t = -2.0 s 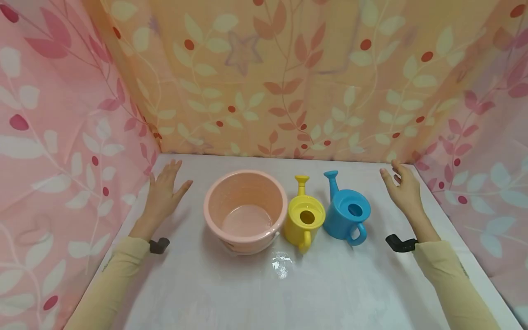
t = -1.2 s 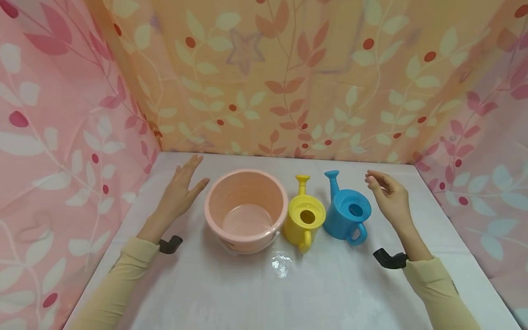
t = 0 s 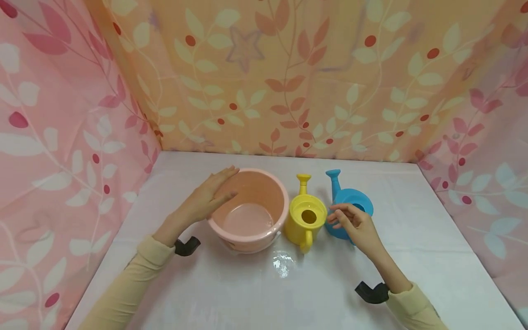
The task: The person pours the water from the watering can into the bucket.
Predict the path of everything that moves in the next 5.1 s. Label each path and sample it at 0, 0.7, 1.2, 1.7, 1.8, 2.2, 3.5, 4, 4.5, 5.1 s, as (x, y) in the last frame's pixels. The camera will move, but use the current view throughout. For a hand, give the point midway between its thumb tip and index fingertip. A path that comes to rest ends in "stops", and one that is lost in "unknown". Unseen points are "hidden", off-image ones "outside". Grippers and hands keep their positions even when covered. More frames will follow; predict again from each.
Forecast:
yellow watering can: (305, 218) (305, 218) (305, 218) (305, 218) (305, 218) (307, 218) (312, 218) (314, 218) (319, 213) (327, 207)
right hand: (333, 211) (321, 232) (309, 243) (303, 242) (303, 241) (307, 241) (330, 233) (333, 231) (339, 227) (352, 223)

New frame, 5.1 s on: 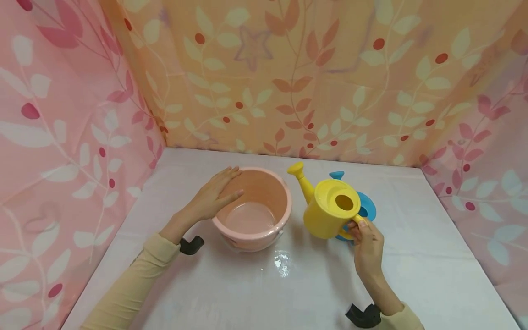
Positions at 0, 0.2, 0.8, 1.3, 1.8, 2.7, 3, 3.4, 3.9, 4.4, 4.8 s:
yellow watering can: (331, 208) (332, 209) (330, 210) (322, 211) (320, 212) (320, 210) stops
right hand: (355, 225) (358, 224) (360, 224) (353, 224) (351, 221) (351, 215) (349, 213) (350, 210) (349, 207) stops

